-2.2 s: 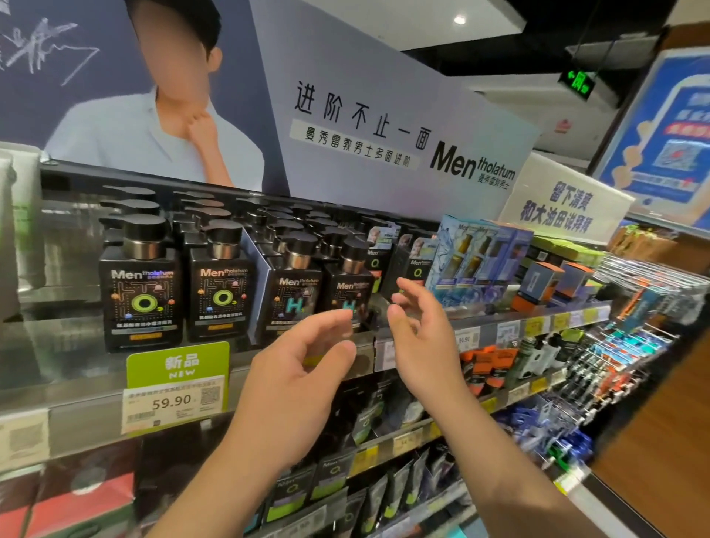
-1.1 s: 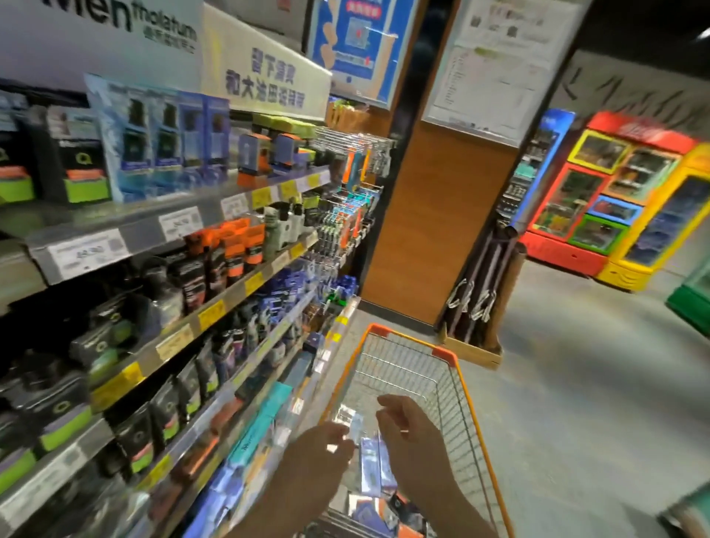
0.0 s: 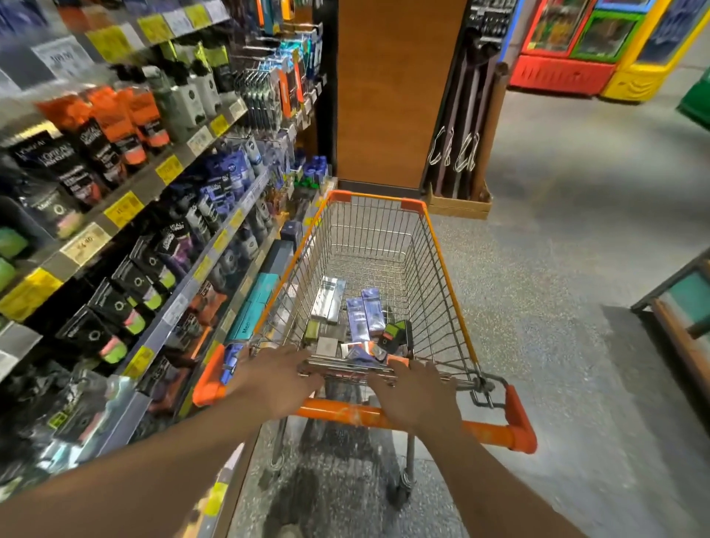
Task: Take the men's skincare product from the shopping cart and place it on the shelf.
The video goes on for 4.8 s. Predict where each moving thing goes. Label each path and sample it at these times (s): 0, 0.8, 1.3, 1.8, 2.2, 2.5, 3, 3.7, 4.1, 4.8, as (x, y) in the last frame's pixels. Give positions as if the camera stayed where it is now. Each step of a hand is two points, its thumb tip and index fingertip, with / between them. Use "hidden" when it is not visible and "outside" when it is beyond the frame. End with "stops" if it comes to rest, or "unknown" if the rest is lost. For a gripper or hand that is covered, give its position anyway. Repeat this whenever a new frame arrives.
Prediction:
orange-trimmed wire shopping cart: (364, 308) (359, 284) (360, 276) (361, 265) (373, 253) (378, 244) (382, 231) (381, 222) (381, 224) (382, 232)
left hand: (322, 373)/(313, 349) (325, 335)/(313, 320) (325, 322)/(314, 306) (333, 303)/(322, 288) (335, 283)/(331, 275) (344, 270)/(339, 257) (352, 255)/(344, 242) (359, 239)/(346, 229) (361, 240)/(347, 228) (365, 225)/(349, 234)
right hand: (369, 372)/(390, 356) (369, 339)/(388, 330) (374, 334)/(390, 320) (371, 307)/(390, 303) (377, 291)/(395, 285) (384, 277)/(399, 269) (387, 263)/(403, 254) (391, 243)/(405, 241) (395, 244)/(406, 242) (399, 234)/(406, 245)

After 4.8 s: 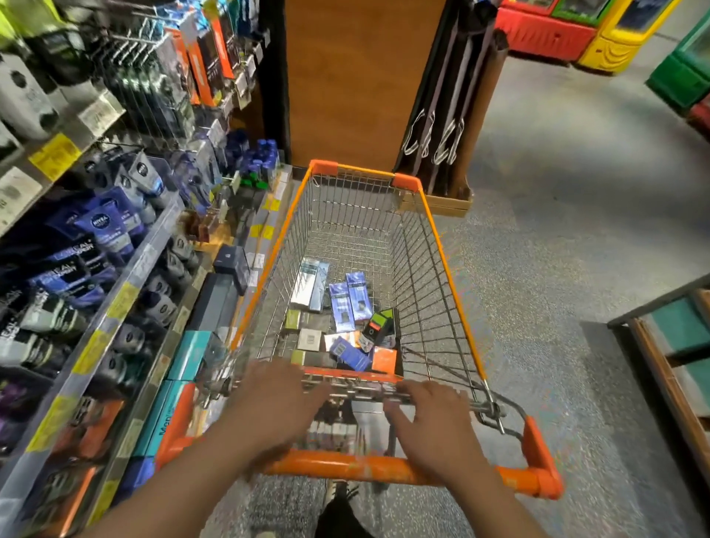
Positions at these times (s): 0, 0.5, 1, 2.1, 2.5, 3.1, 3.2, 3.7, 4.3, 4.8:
orange-trimmed wire shopping cart: (353, 311) (354, 290) (354, 290) (354, 290) (354, 290) (354, 290) (354, 290) (354, 290) hidden hidden
black and green Mentholatum box: (376, 326) (376, 326) (376, 326) (373, 331) (383, 314) (359, 239) (349, 221) (137, 204) hidden hidden
left hand: (330, 383)/(303, 370) (359, 334)/(345, 336) (354, 304)/(339, 308) (333, 305)/(321, 308) (345, 299)/(335, 307) (344, 245)/(335, 241) (334, 231)/(339, 226) (126, 206)/(134, 173) unknown
right hand: (388, 401)/(395, 385) (397, 343)/(398, 340) (374, 329)/(377, 334) (369, 330)/(368, 319) (370, 337)/(380, 319) (345, 255)/(355, 243) (335, 237)/(340, 225) (122, 182)/(123, 160) unknown

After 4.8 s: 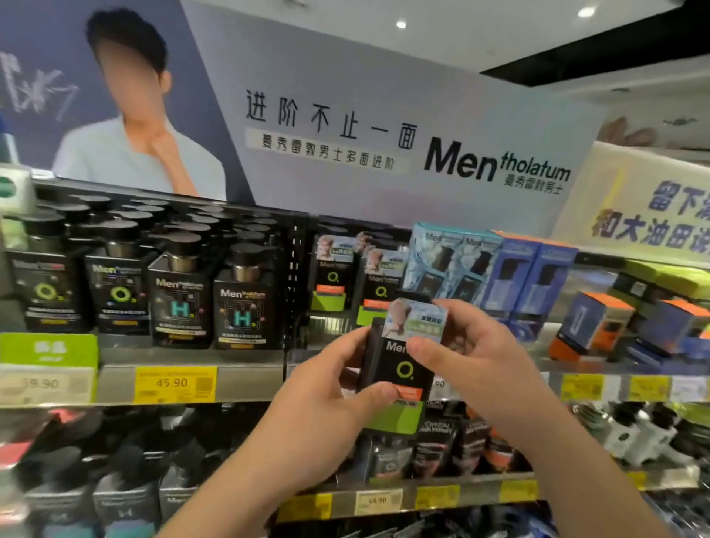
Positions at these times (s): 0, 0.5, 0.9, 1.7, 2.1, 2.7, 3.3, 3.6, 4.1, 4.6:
black and green Mentholatum box: (402, 366) (365, 298) (344, 274) (338, 281) (338, 278) (335, 280) (339, 276) (336, 281) (336, 281) hidden
left hand: (394, 378)/(383, 317) (356, 322)/(346, 270) (363, 314)/(313, 254) (368, 307)/(310, 245) (350, 301)/(297, 238) (348, 288)/(293, 248) (370, 295)/(307, 241) (390, 316)/(336, 241) (517, 453)/(472, 364) outside
right hand: (414, 346)/(412, 312) (358, 280)/(351, 249) (335, 253)/(335, 227) (332, 233)/(331, 220) (365, 247)/(379, 229) (378, 245)/(362, 229) (367, 226)/(360, 214) (398, 253)/(390, 244) (556, 450)/(544, 424) outside

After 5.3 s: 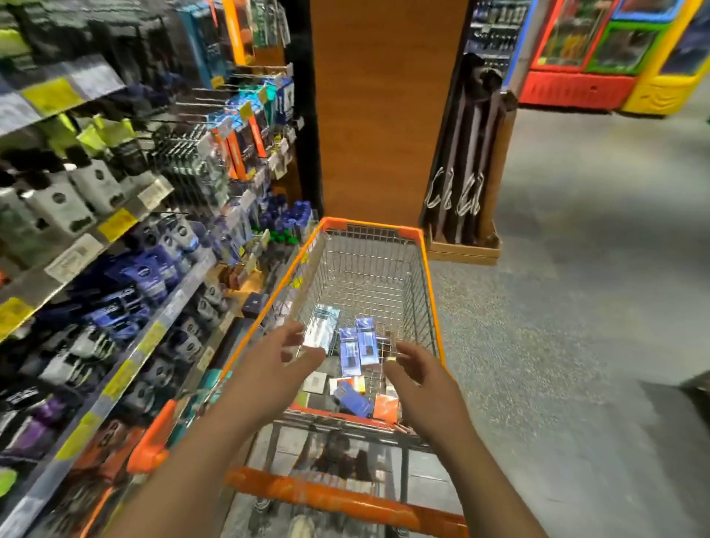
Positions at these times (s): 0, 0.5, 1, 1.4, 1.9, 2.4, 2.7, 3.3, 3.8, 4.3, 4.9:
black and green Mentholatum box: hidden (393, 371) (393, 371) (393, 367) (389, 372) (389, 371) (368, 341) (312, 255) (184, 198) outside hidden
left hand: (319, 343)/(303, 318) (328, 315)/(322, 309) (351, 320)/(347, 318) (349, 331)/(348, 331) (348, 342)/(345, 342) (345, 346)/(342, 346) (341, 327)/(341, 325) (308, 246)/(286, 212) (169, 190)/(144, 176) outside unknown
right hand: (386, 362)/(390, 344) (377, 353)/(386, 347) (379, 364)/(388, 366) (383, 376)/(397, 381) (375, 374)/(389, 394) (368, 371)/(384, 387) (358, 346)/(363, 352) (317, 271)/(315, 257) (218, 190)/(204, 195) outside unknown

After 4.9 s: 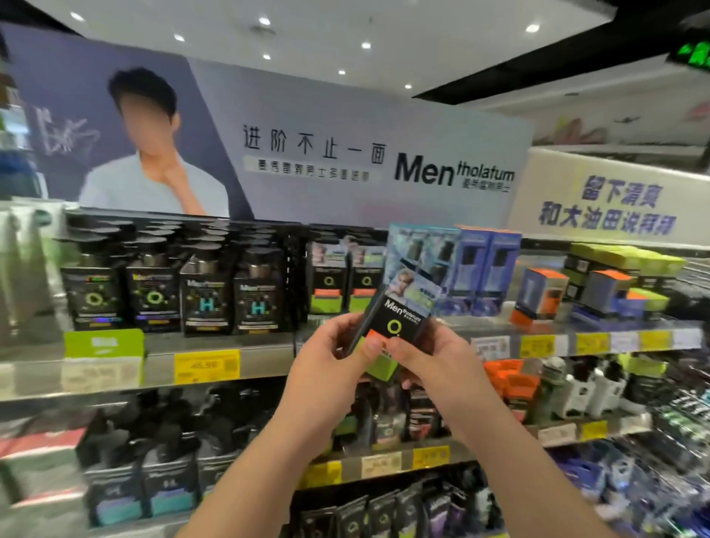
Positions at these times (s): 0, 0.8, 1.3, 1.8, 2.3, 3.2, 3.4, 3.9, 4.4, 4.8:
black and green Mentholatum box: (396, 321) (335, 283) (333, 290) stops
left hand: (380, 337)/(372, 315) (329, 310)/(308, 270) (338, 314)/(329, 276) (339, 308)/(305, 274) (402, 386)/(392, 343) outside outside outside outside outside
right hand: (386, 341)/(395, 326) (334, 295)/(346, 270) (339, 300)/(343, 282) (356, 297)/(373, 273) (440, 386)/(442, 370) outside outside outside outside outside

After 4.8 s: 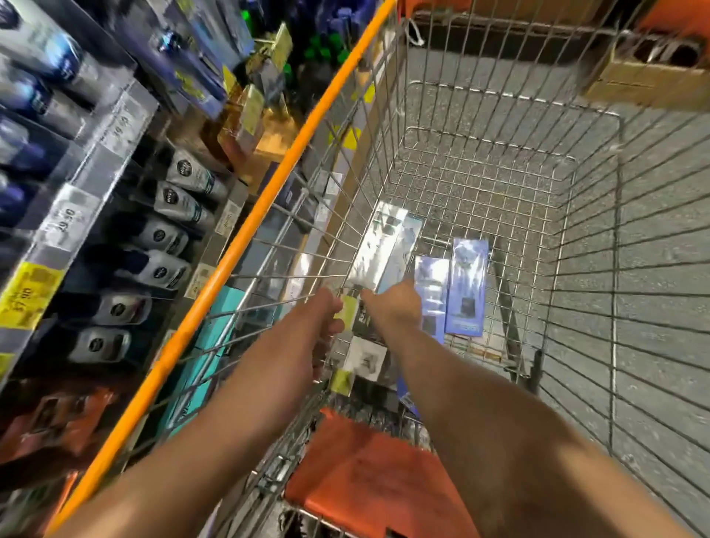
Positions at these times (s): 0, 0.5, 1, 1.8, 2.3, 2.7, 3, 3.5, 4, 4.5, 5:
light blue Mentholatum box: (399, 255) (409, 257) (320, 171) hidden hidden hidden hidden hidden hidden hidden hidden
left hand: (323, 286)/(357, 299) (326, 319)/(344, 314) outside/(84, 267) unknown
right hand: (365, 286)/(403, 284) (391, 297)/(398, 290) (296, 335)/(329, 210) unknown

